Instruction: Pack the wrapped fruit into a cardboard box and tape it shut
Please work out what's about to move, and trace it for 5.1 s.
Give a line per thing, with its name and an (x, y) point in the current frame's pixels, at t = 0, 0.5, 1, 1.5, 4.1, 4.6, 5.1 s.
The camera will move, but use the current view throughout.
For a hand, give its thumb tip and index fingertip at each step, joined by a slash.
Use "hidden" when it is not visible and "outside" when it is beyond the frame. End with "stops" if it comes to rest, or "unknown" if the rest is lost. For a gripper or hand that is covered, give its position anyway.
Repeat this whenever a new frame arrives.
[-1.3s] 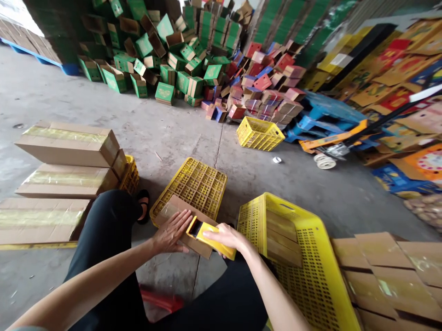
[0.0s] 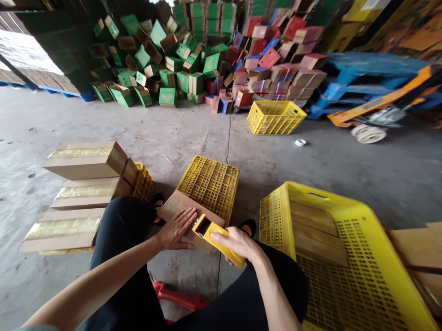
brown cardboard box: (190, 221) (190, 221) (191, 220) (187, 218) (192, 221) (192, 222) (208, 234)
yellow tape dispenser: (218, 239) (225, 245) (226, 246) (221, 245) (239, 265) (239, 262) (243, 253)
left hand: (194, 250)/(197, 213) (197, 254)/(201, 217) (201, 256)/(207, 221) (192, 249)/(201, 219) (191, 221)/(189, 201) (174, 195)/(172, 202) (181, 206)/(190, 211)
right hand: (213, 234)/(220, 244) (220, 239)/(228, 249) (222, 240)/(228, 251) (218, 239)/(224, 251) (233, 256)/(240, 268) (231, 255)/(237, 260) (226, 241)/(244, 258)

